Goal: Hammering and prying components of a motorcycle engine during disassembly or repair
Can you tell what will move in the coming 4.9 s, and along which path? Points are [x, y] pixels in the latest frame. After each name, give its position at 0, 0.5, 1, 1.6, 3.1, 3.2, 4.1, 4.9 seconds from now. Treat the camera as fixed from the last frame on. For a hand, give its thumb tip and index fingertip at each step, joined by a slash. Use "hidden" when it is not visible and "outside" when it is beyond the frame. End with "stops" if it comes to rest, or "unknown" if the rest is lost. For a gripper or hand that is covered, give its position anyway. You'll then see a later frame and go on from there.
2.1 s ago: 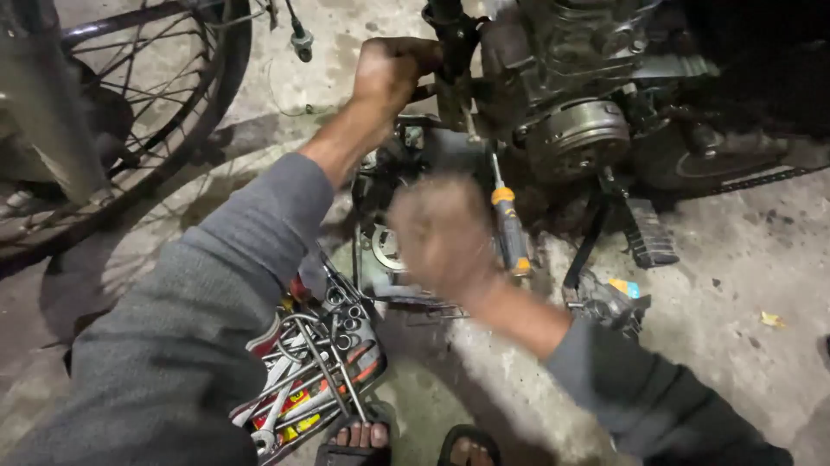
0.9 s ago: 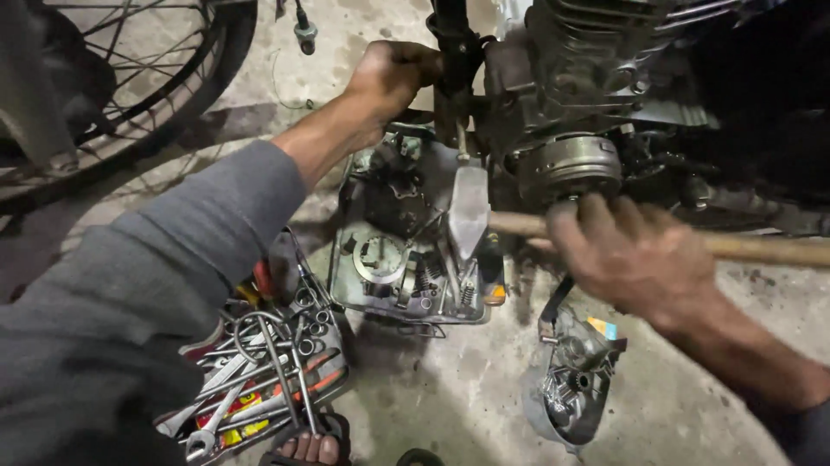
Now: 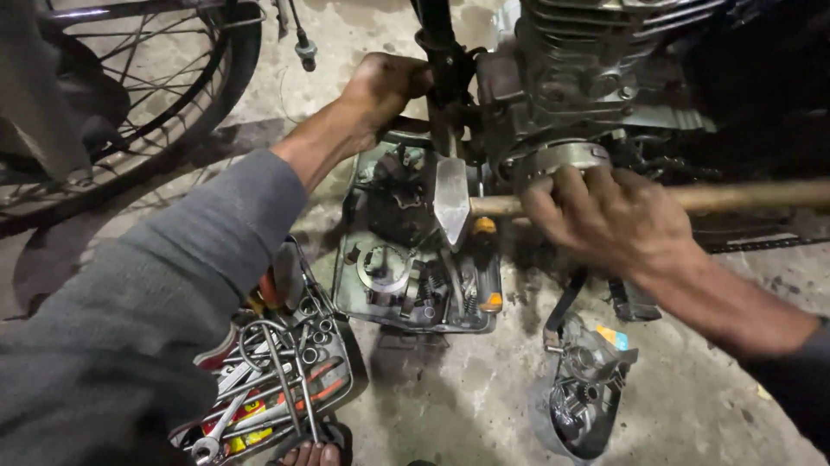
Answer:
wooden-handled hammer: [558, 205] [554, 197] [543, 222] [545, 211] [534, 225] [490, 267] [419, 192] [431, 195]
left hand: [436, 76]/[447, 80] [431, 79]/[438, 88] [429, 78]/[438, 78] [429, 82]/[442, 77] [421, 95]/[441, 78] [444, 76]/[453, 74] [477, 29]/[466, 25] [471, 31]/[464, 32]
right hand: [513, 209]/[542, 174] [531, 185]/[551, 176] [523, 209]/[550, 204] [525, 189]/[544, 193] [498, 222]/[514, 213] [455, 275]/[464, 264] [420, 157]/[429, 145] [411, 183]/[419, 196]

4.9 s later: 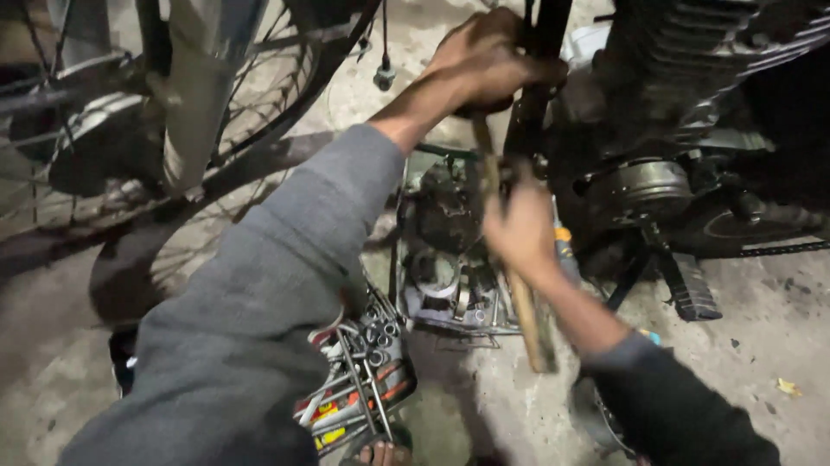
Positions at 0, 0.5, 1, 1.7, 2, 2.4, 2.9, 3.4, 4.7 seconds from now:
wooden-handled hammer: [501, 214] [500, 233] [488, 236] [613, 263] [619, 224] [615, 269] [627, 214] [627, 209] [624, 249]
left hand: [568, 77]/[551, 74] [568, 74]/[555, 71] [567, 81]/[549, 76] [477, 95]/[474, 97] [511, 88]/[508, 87] [513, 93]/[509, 95] [522, 91]/[519, 92] [525, 90]/[521, 90] [507, 105]/[511, 110]
right hand: [483, 202]/[488, 214] [468, 216]/[470, 218] [478, 202]/[493, 204] [677, 235]/[645, 238] [691, 232]/[642, 206] [691, 247]/[641, 229] [711, 217]/[627, 186] [665, 227]/[627, 192] [612, 231]/[650, 224]

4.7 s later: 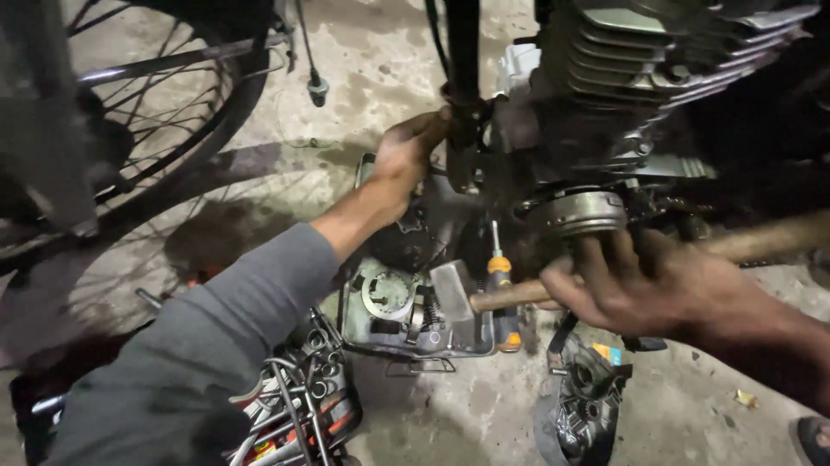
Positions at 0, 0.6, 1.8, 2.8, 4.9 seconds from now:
wooden-handled hammer: [571, 282] [557, 254] [620, 212] [573, 279] [507, 294]
left hand: [450, 120]/[457, 124] [443, 110]/[451, 126] [458, 104]/[462, 109] [453, 116]/[455, 117] [407, 98]/[412, 124]
right hand: [557, 263]/[598, 255] [599, 229]/[572, 225] [591, 229]/[589, 214] [564, 321]/[568, 263] [513, 313]/[506, 324]

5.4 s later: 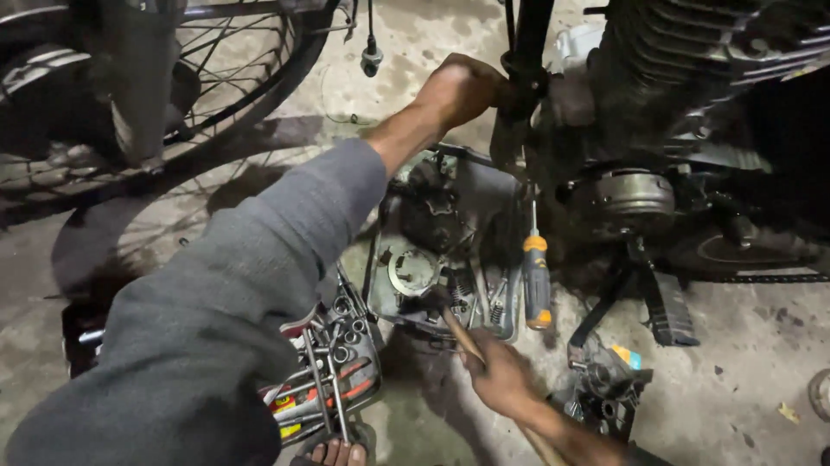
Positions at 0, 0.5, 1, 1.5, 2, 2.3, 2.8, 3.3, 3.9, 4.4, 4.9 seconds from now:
wooden-handled hammer: [475, 355] [428, 336] stops
orange and grey screwdriver: [536, 260] [536, 260] [531, 255] [554, 257] [549, 260] [550, 248] [552, 258] [550, 260] [553, 259] [558, 235] [533, 238]
left hand: [489, 81]/[490, 101] [485, 140]/[483, 139] [495, 97]/[484, 114] [498, 96]/[488, 113] [409, 145]/[388, 136] [475, 127]/[474, 145] [424, 167]/[409, 159] [396, 176]/[393, 175] [463, 182]/[461, 180] [423, 135]/[421, 141] [438, 145]/[452, 149]

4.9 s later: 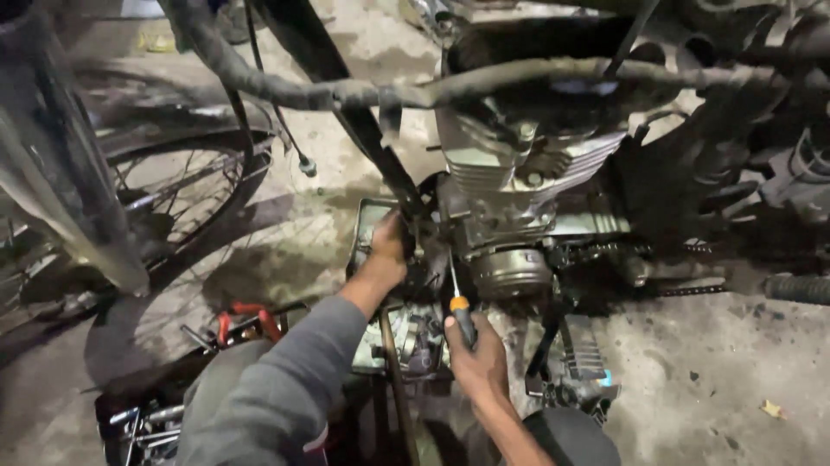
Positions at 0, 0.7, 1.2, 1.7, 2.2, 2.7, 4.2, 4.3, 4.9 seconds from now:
orange and grey screwdriver: [462, 316] [453, 318] [463, 323] [474, 329] [480, 330] [472, 330] [452, 362] stops
left hand: [399, 211]/[413, 212] [409, 198]/[417, 212] [420, 215]/[417, 208] [423, 245]/[427, 211] [400, 228]/[410, 246] [409, 230]/[419, 250] [381, 332]/[379, 323] [378, 336]/[377, 330] [389, 344]/[384, 338]
right hand: [452, 319]/[455, 334] [437, 322]/[461, 297] [434, 315]/[446, 300] [461, 329]/[470, 335] [469, 328]/[478, 334] [464, 330]/[468, 339] [458, 329]/[455, 324] [455, 317]/[451, 314] [443, 289]/[436, 286]

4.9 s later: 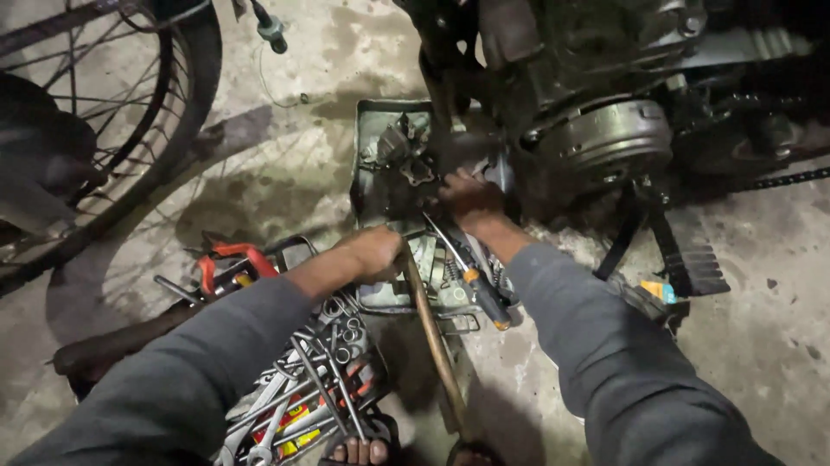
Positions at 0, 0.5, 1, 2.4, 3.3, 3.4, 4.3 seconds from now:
long steel bolt: [453, 205] [457, 204] [443, 207] [402, 208] [491, 171] [496, 173] [510, 156]
left hand: [395, 269]/[390, 263] [380, 205]/[381, 199] [418, 226]/[425, 215] [403, 220]/[401, 205] [497, 158]/[489, 156] [503, 154]/[495, 155] [440, 138]/[418, 91]
right hand: [455, 201]/[446, 198] [479, 218]/[477, 207] [482, 189]/[467, 198] [443, 234]/[436, 221] [491, 188]/[463, 212] [495, 187]/[467, 212] [505, 169]/[479, 192]

